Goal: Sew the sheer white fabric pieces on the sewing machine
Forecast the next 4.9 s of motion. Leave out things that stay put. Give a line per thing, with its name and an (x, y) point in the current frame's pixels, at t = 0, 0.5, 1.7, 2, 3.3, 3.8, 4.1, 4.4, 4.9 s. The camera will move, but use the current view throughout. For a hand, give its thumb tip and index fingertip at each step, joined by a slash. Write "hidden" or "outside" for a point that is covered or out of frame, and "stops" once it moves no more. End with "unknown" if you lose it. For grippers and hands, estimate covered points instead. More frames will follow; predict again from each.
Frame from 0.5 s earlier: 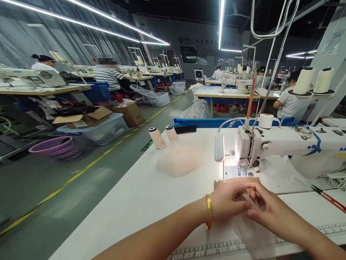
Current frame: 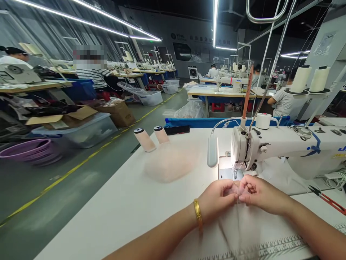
sheer white fabric piece: (239, 221) (237, 222) (237, 224) (237, 224) (239, 216) (240, 213) (240, 209) (241, 208) (238, 198)
left hand: (238, 199)/(230, 201) (239, 195)/(238, 204) (240, 196)/(232, 195) (242, 196)/(237, 192) (235, 192)/(234, 201) (234, 192)/(235, 195) (234, 190)/(236, 193) (233, 192)/(236, 191) (228, 198)/(231, 199)
right hand: (239, 203)/(245, 198) (237, 192)/(240, 195) (240, 192)/(244, 200) (241, 193)/(244, 199) (244, 187)/(237, 190) (246, 184)/(237, 184) (247, 182)/(239, 181) (247, 183)/(239, 182) (242, 197)/(244, 204)

